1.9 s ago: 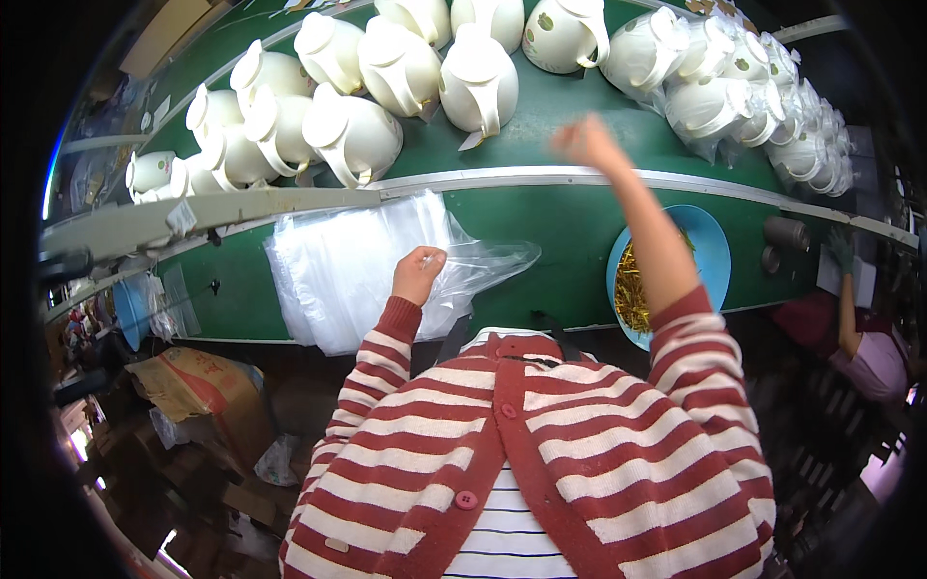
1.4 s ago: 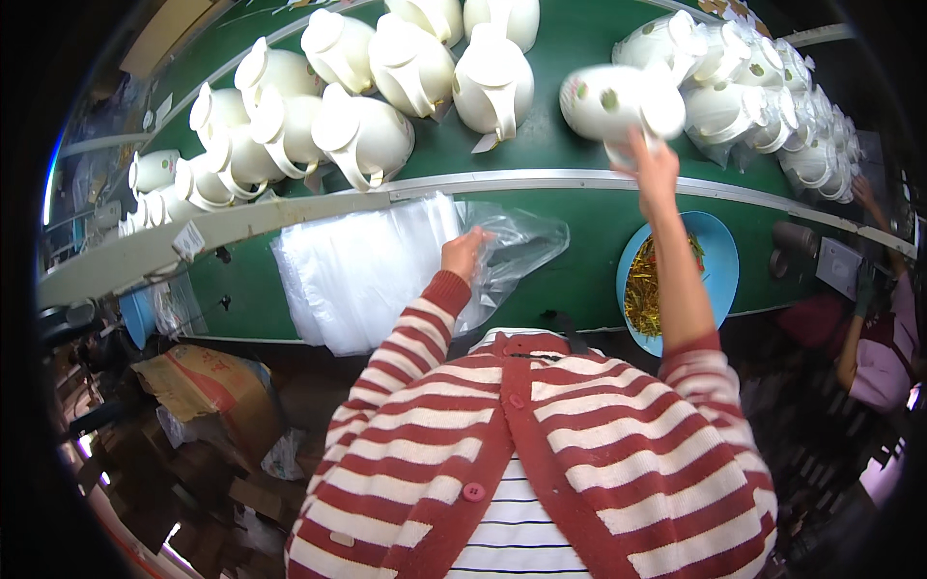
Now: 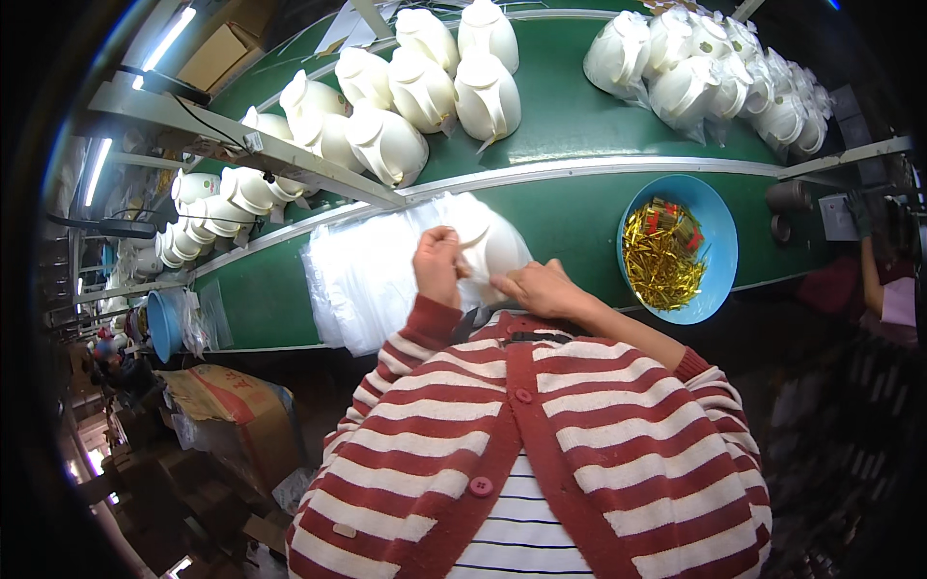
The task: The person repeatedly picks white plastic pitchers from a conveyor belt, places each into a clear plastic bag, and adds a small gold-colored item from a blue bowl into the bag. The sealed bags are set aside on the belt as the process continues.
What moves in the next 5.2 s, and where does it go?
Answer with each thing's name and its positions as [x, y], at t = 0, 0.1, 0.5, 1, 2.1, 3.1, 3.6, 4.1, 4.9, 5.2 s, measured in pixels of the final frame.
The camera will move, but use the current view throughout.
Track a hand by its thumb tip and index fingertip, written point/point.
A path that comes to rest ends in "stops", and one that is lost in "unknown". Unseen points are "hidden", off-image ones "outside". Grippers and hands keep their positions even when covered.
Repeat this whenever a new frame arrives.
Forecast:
white plastic pitcher: [487, 249] [477, 261] [486, 250] [530, 259] [542, 261] [546, 266] [539, 263] [531, 270] stops
clear plastic bag: [484, 255] [484, 258] [491, 247] [531, 256] [542, 257] [547, 265] [540, 264] [532, 265] stops
gold twist tie: hidden hidden hidden hidden hidden hidden [608, 226] [534, 256] stops
left hand: [453, 235]/[452, 233] [429, 235]/[428, 234] [448, 256]/[435, 229] [525, 253]/[518, 243] [530, 284]/[542, 277] [533, 268]/[531, 256] [523, 271]/[526, 257] [527, 256]/[524, 255] stops
right hand: [499, 287]/[511, 286] [517, 290]/[529, 277] [572, 260]/[580, 254] [544, 267]/[538, 235] [557, 202]/[545, 199] [667, 256]/[673, 255] [617, 232]/[616, 223] [546, 267]/[540, 256] [542, 257]/[545, 252] [543, 253]/[546, 249]

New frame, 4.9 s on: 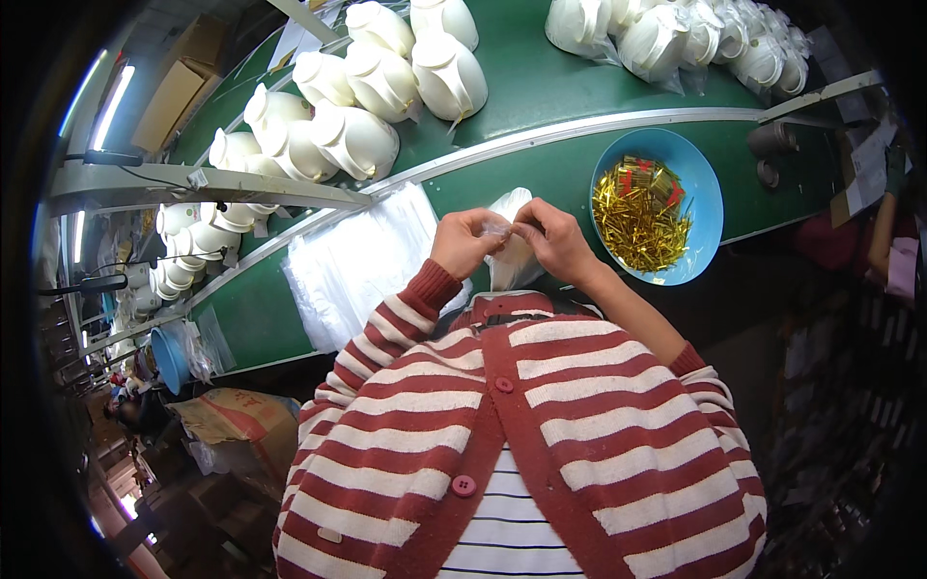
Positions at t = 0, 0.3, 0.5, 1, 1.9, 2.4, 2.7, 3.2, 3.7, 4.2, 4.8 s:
white plastic pitcher: [511, 249] [512, 251] [513, 250] [509, 246] [523, 234] [542, 185] [614, 68] [613, 45] stops
white plastic pitcher: [449, 77] [449, 77] [449, 77] [449, 77] [449, 77] [449, 77] [449, 77] [449, 77] [449, 77] [449, 77] [480, 174]
clear plastic bag: [510, 243] [511, 246] [510, 246] [508, 244] [522, 229] [542, 184] [613, 68] [613, 48] stops
clear plastic bag: hidden hidden hidden hidden hidden hidden hidden hidden [431, 256] [461, 258] [485, 264]
left hand: [502, 234]/[505, 229] [502, 237]/[505, 231] [504, 238]/[504, 231] [508, 245]/[507, 229] [517, 219]/[507, 222] [474, 209]/[462, 195] [398, 269]/[392, 268] [426, 251]/[424, 253] [419, 257]/[423, 252] [438, 243]/[440, 248] [447, 195]/[460, 193]
right hand: [517, 230]/[519, 224] [517, 224]/[520, 221] [511, 219]/[515, 215] [524, 244]/[528, 239] [522, 253]/[523, 244] [566, 208]/[575, 200] [614, 80]/[619, 77] [611, 81]/[617, 89] [437, 241]/[447, 242] [440, 75]/[463, 51] [504, 206]/[540, 158]

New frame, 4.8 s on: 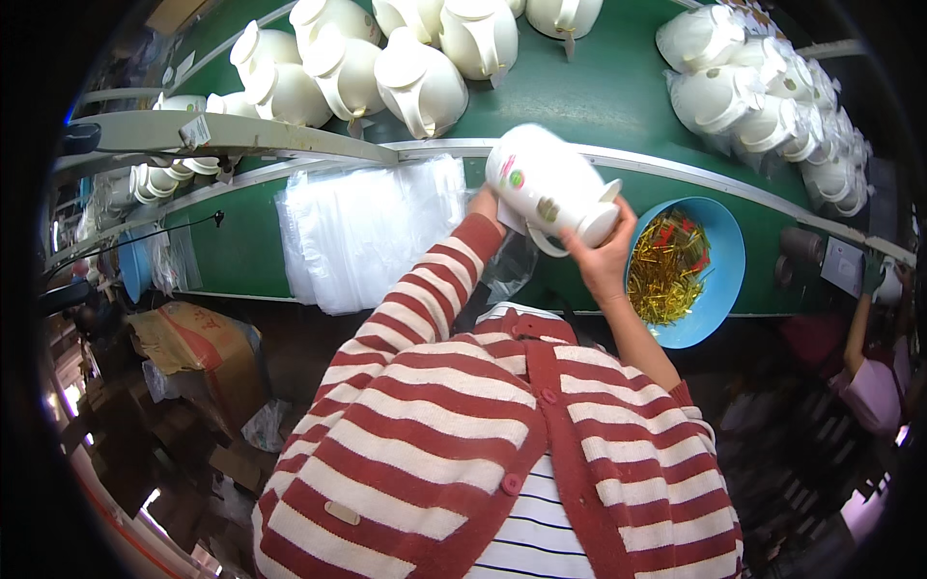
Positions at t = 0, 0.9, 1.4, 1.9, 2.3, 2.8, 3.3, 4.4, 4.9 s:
white plastic pitcher: [552, 185] [567, 221] [551, 247] [573, 277] [574, 284] [588, 280] [596, 286] [546, 257] [545, 258]
clear plastic bag: [508, 262] [552, 226] [555, 247] [582, 281] [569, 279] [586, 280] [596, 286] [547, 254] [544, 249]
gold twist tie: hidden hidden hidden hidden hidden hidden hidden [670, 252] [535, 253]
left hand: [492, 176]/[505, 177] [526, 227]/[539, 223] [543, 201]/[554, 180] [517, 282]/[572, 223] [543, 273]/[558, 224] [572, 288]/[579, 281] [554, 264]/[547, 255] [531, 263]/[529, 249] [533, 254]/[532, 250]
right hand: [567, 232]/[619, 197] [598, 214]/[620, 218] [601, 261]/[626, 238] [665, 314]/[691, 266] [582, 266]/[582, 257] [630, 264]/[630, 245] [592, 179]/[584, 210] [668, 257]/[667, 248] [548, 267]/[547, 255]

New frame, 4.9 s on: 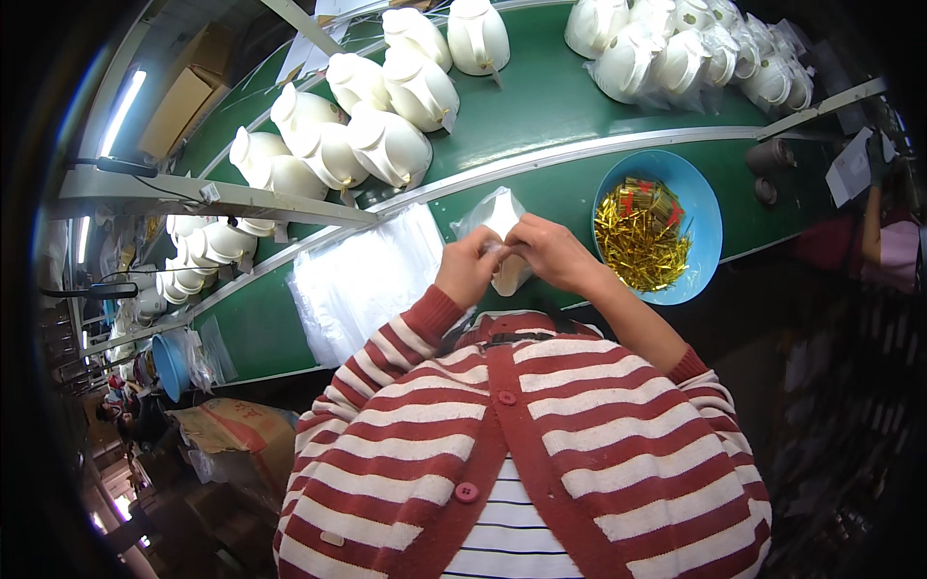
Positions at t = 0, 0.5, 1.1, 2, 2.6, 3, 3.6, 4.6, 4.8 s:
white plastic pitcher: [501, 239] [499, 233] [497, 229] [556, 70] [570, 50] [563, 41] [551, 28] stops
white plastic pitcher: [478, 36] [478, 36] [478, 36] [478, 36] [478, 36] [478, 36] [478, 36] [494, 44] [523, 116]
clear plastic bag: [497, 232] [495, 229] [494, 226] [555, 70] [568, 50] [561, 41] [550, 28] stops
clear plastic bag: hidden hidden hidden hidden hidden hidden [407, 243] [474, 253] [480, 249]
left hand: [502, 249]/[500, 246] [506, 245]/[508, 238] [510, 250]/[507, 244] [402, 292]/[395, 291] [430, 261]/[429, 265] [421, 276]/[417, 278] [416, 255]/[420, 252] [436, 235]/[449, 246] [437, 218]/[454, 222]
right hand: [517, 255]/[512, 244] [519, 240]/[520, 242] [519, 242]/[531, 247] [561, 46]/[566, 36] [563, 18]/[562, 10] [569, 11]/[550, 3] [461, 133]/[469, 123] [490, 51]/[507, 53] [554, 105]/[553, 115]

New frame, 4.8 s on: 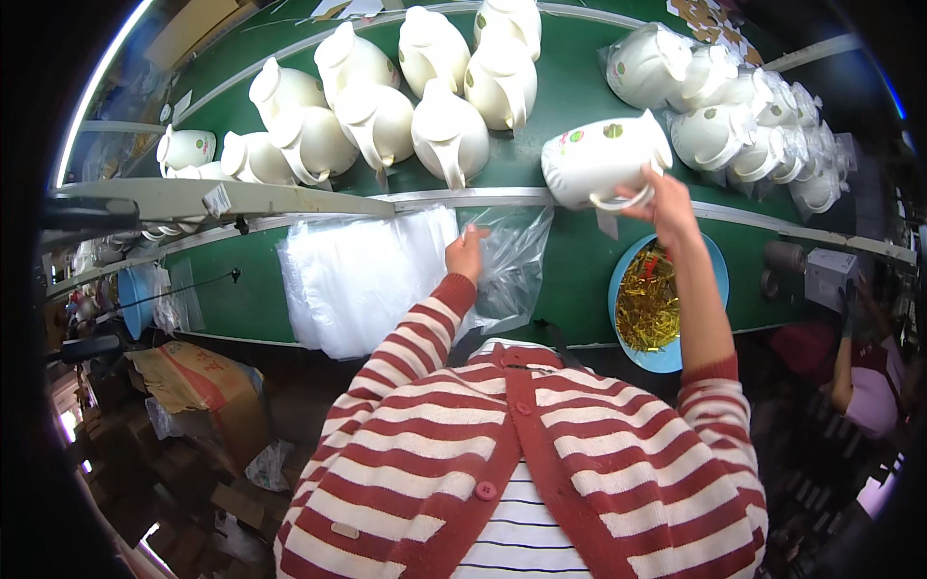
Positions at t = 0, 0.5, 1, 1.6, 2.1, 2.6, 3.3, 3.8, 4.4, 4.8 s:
white plastic pitcher: [604, 161] [521, 250] [522, 270] [569, 254] [521, 274] [542, 321] [525, 312] [561, 348] [551, 307] [550, 309]
clear plastic bag: [505, 269] [485, 291] [492, 277] [556, 258] [512, 264] [542, 315] [521, 303] [556, 343] [550, 304] [546, 308]
left hand: [470, 226]/[485, 232] [449, 226]/[463, 228] [486, 274]/[493, 265] [550, 324]/[540, 322] [438, 229]/[419, 242] [496, 336]/[516, 299] [539, 331]/[543, 311] [539, 359]/[539, 354] [540, 284]/[530, 298] [535, 304]/[526, 282]
right hand: [641, 164]/[631, 168] [542, 298]/[540, 284] [545, 292]/[539, 293] [594, 251]/[572, 239] [583, 299]/[581, 298] [599, 340]/[614, 339] [545, 323]/[542, 314] [481, 283]/[504, 290] [557, 352]/[558, 362] [642, 308]/[648, 303]

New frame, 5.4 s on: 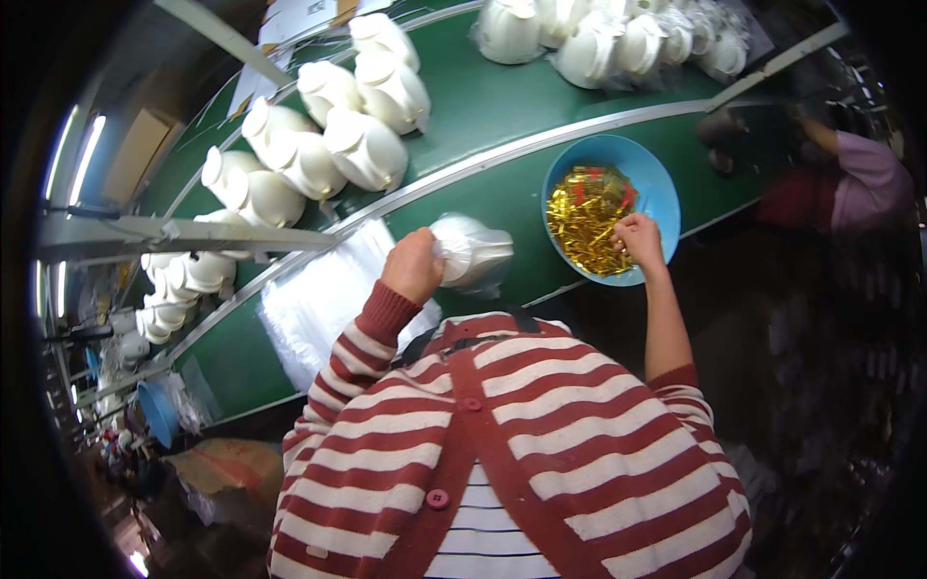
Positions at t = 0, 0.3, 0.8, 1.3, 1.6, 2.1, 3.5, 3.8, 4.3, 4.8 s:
white plastic pitcher: [469, 252] [456, 261] [434, 268] [418, 264] [427, 267] [434, 255] [511, 66] stops
white plastic pitcher: [365, 149] [365, 149] [365, 149] [365, 149] [365, 149] [365, 149] [365, 149] [365, 149] [365, 149] [415, 167]
clear plastic bag: [469, 255] [456, 265] [431, 269] [413, 263] [422, 268] [430, 256] [506, 69] stops
clear plastic bag: hidden hidden hidden hidden hidden hidden hidden [386, 284] [416, 287] [444, 251]
gold twist tie: [614, 239] [489, 215] [434, 246] [427, 256] [438, 251] [428, 261] hidden hidden hidden hidden
left hand: [435, 257]/[429, 246] [423, 257]/[434, 247] [426, 258]/[426, 248] [425, 251]/[426, 246] [438, 265]/[430, 252] [432, 253]/[427, 256] [375, 290]/[379, 289] [376, 284]/[382, 283] [395, 282]/[394, 289] [413, 237]/[429, 243]
right hand: [614, 223]/[616, 226] [498, 214]/[493, 210] [443, 256]/[435, 244] [436, 259]/[436, 249] [439, 247]/[442, 251] [439, 269]/[442, 262] [490, 162]/[495, 167] [386, 276]/[400, 276] [379, 183]/[401, 133] [425, 179]/[459, 137]

